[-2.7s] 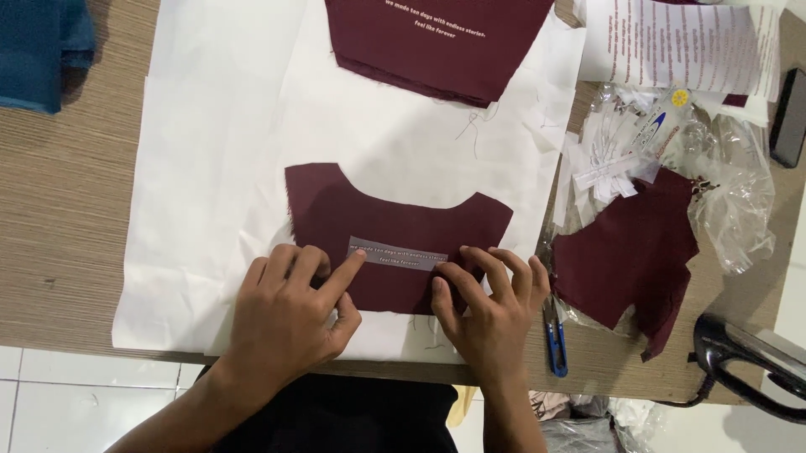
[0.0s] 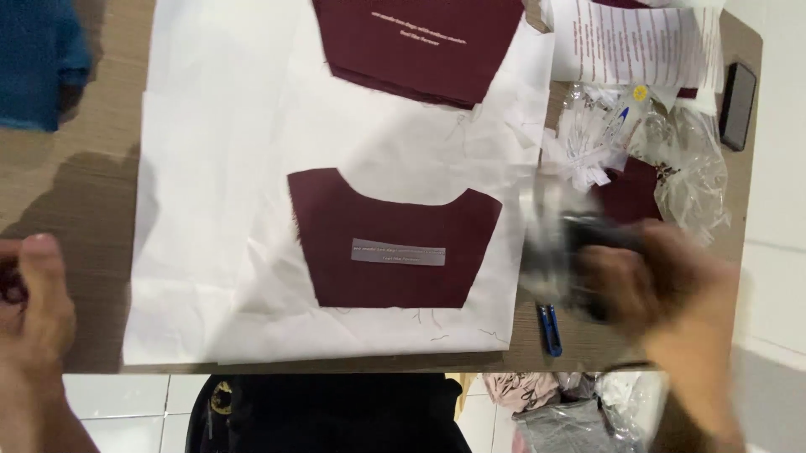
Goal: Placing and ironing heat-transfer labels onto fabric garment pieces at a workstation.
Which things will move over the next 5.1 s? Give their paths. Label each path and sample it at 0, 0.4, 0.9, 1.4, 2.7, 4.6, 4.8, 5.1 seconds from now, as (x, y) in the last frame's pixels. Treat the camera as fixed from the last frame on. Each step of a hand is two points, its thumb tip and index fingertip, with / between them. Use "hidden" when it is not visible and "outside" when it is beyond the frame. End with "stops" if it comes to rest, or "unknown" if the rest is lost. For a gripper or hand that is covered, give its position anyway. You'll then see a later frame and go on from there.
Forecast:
black and silver clothes iron: (582, 252) (322, 251) (322, 220) (324, 204) (350, 223) outside (754, 340) (754, 340)
right hand: (619, 286)/(621, 265) (367, 249)/(424, 266) (363, 244)/(421, 265) (363, 239)/(418, 261) (366, 238)/(420, 261) (804, 370)/(781, 338) (765, 344)/(767, 296) (555, 299)/(578, 266)

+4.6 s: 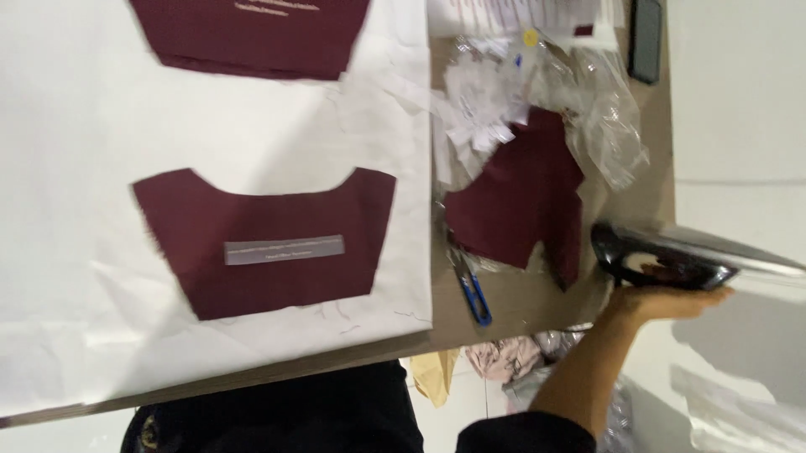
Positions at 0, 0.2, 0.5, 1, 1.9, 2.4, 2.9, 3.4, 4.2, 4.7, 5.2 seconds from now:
black and silver clothes iron: (674, 258) (638, 253) stops
right hand: (724, 293)/(705, 265) (684, 274)/(685, 226) (472, 266)/(485, 227) (266, 347)/(272, 248) (226, 341)/(232, 244) (235, 327)/(249, 235) (295, 316)/(330, 239) (413, 254)/(418, 249) (248, 341)/(264, 249) (252, 341)/(264, 248) (381, 252)/(388, 237)

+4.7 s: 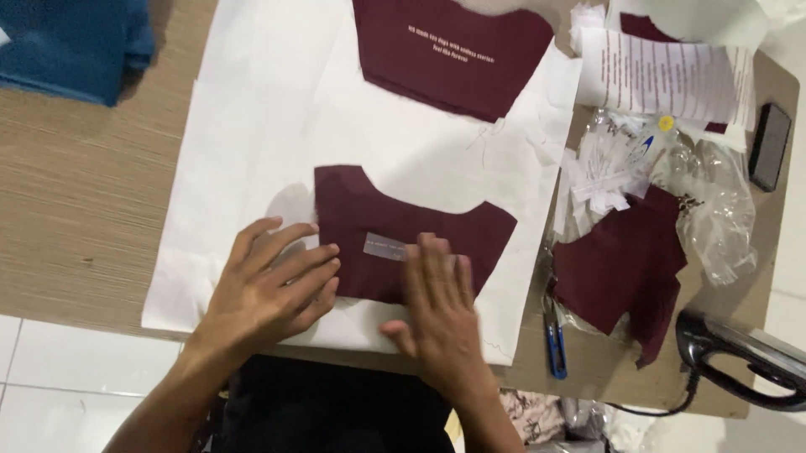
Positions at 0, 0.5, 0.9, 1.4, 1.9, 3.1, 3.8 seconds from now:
translucent heat-transfer label strip: (397, 249) (397, 249) (397, 249) (397, 249) (397, 249) (387, 249) (549, 312)
left hand: (338, 274)/(336, 267) (342, 276)/(335, 256) (358, 296)/(350, 266) (354, 277)/(345, 247) (352, 276)/(344, 249) (348, 279)/(334, 242) (349, 279)/(335, 242)
right hand: (378, 331)/(410, 253) (506, 286)/(519, 274) (455, 289)/(470, 260) (429, 271)/(442, 249) (368, 314)/(398, 241) (395, 249)/(397, 251) (584, 320)/(574, 315)

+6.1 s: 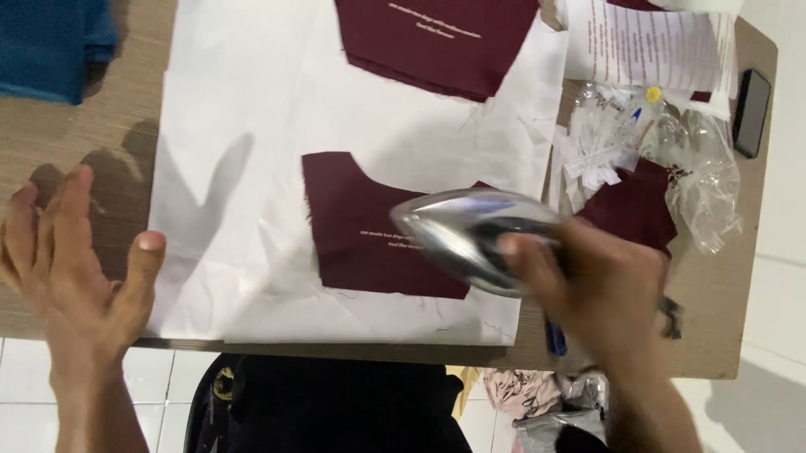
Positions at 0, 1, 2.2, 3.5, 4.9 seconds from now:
black and silver clothes iron: (497, 242) (410, 224) (759, 359) (754, 347) (754, 347)
maroon fabric yoke piece: (397, 237) (397, 237) (397, 237) (397, 237) (444, 34)
left hand: (154, 237)/(83, 173) (169, 231)/(82, 168) (201, 240)/(131, 194) (377, 268)/(378, 205) outside
right hand: (530, 243)/(546, 248) (394, 217)/(450, 243) outside (538, 307)/(547, 249) (514, 17)/(532, 4)

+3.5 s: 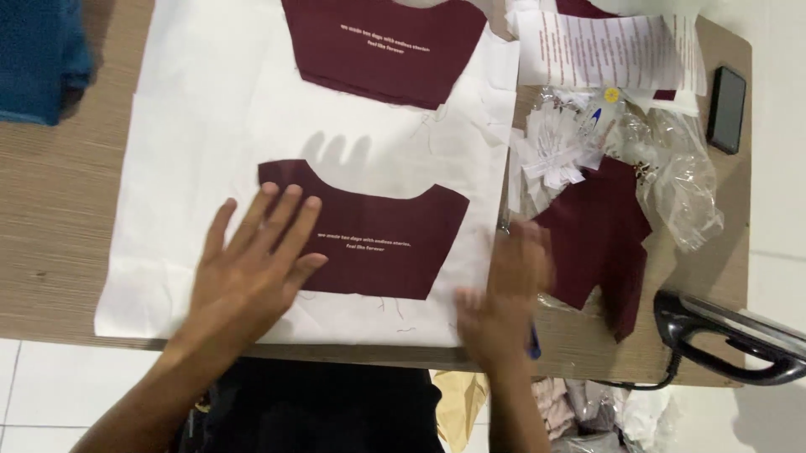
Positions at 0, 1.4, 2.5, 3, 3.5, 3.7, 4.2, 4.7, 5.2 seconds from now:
maroon fabric yoke piece: (365, 239) (386, 48) stops
left hand: (320, 260)/(315, 198) outside unknown
right hand: (491, 299)/(495, 240) (447, 25)/(462, 12) (539, 261)/(543, 259) (529, 263)/(537, 263) (539, 264)/(539, 263) (545, 259)/(547, 258) (556, 260)/(557, 258) (590, 250)/(576, 254) (609, 253)/(602, 254)

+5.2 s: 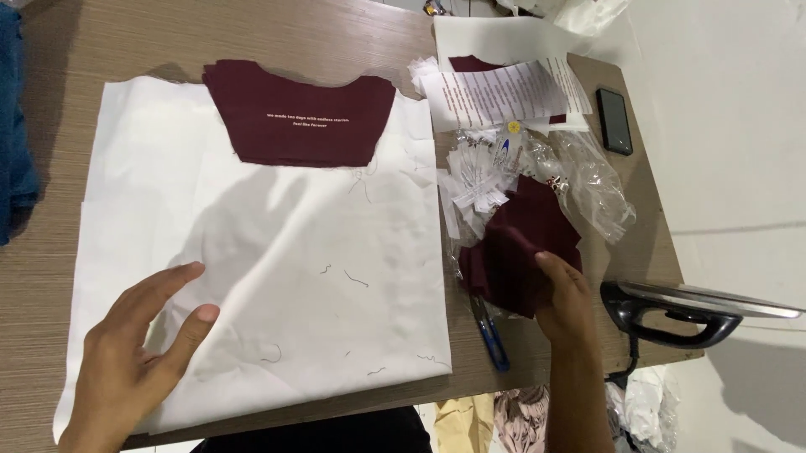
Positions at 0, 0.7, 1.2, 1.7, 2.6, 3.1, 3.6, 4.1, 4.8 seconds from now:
maroon fabric yoke piece: (523, 248) (397, 236) (333, 260) (334, 270) (309, 278) stops
left hand: (209, 313)/(200, 272) (215, 303)/(237, 265) (309, 342)/(297, 288) (310, 348)/(291, 289) (284, 340)/(259, 287) (284, 341)/(256, 285) (282, 340)/(254, 283) (224, 345)/(183, 279) (220, 358)/(215, 315)
right hand: (539, 257)/(534, 259) (369, 276)/(367, 249) (384, 299)/(381, 273) (384, 317)/(386, 289) (374, 316)/(373, 286) (376, 313)/(378, 283) (376, 313)/(377, 285) (451, 261)/(457, 244) (496, 194)/(502, 205)

